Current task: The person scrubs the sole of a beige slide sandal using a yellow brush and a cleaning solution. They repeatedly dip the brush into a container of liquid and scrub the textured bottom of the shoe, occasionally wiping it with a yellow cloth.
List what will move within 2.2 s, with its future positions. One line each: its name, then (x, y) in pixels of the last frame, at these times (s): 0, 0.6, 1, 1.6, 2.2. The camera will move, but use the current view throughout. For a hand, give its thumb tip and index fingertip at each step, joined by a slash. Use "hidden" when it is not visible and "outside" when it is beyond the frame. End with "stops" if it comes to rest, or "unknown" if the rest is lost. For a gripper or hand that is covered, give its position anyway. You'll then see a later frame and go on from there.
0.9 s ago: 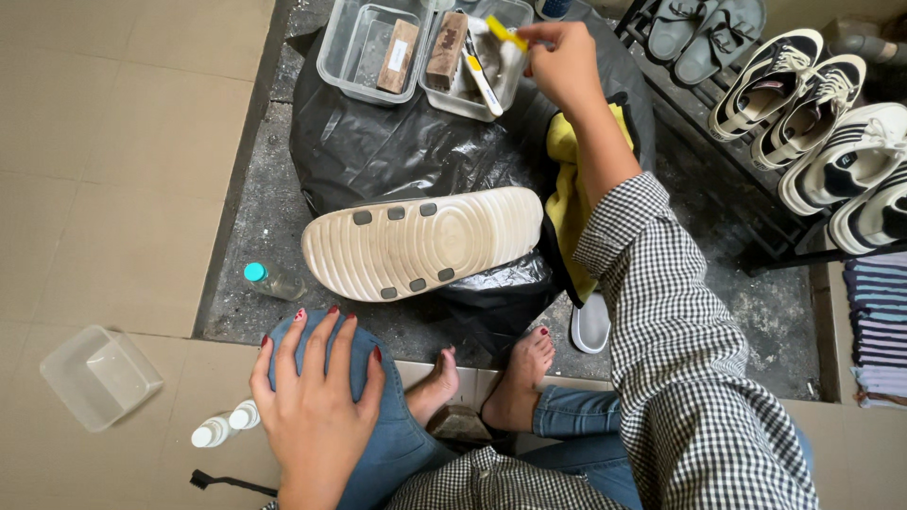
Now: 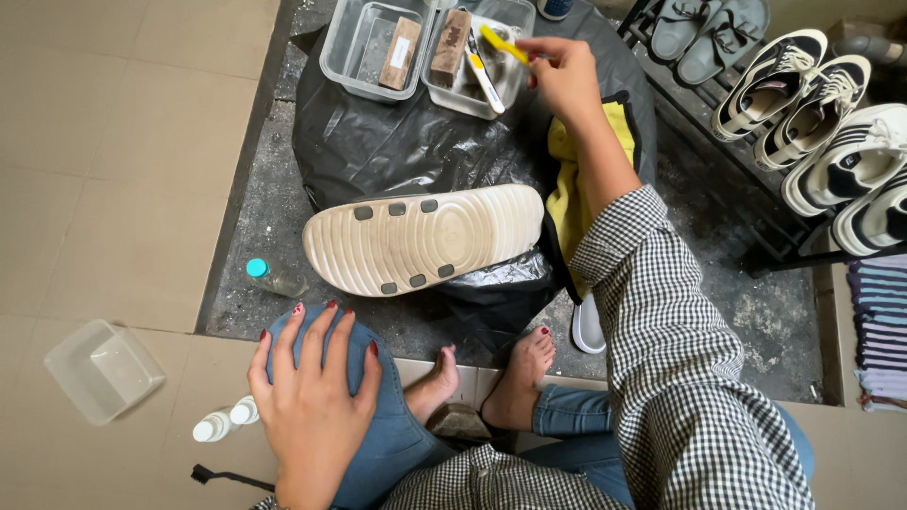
yellow toothbrush: (507, 45) (517, 49) (526, 70) (523, 72) (533, 84)
left hand: (361, 343)/(349, 318) (365, 346)/(352, 319) (399, 369)/(393, 336) (412, 416)/(410, 370) (451, 310)/(448, 198)
right hand: (538, 62)/(515, 43) (551, 66)/(533, 52) (566, 82)/(545, 65) (559, 100)/(540, 80) (570, 117)/(544, 93)

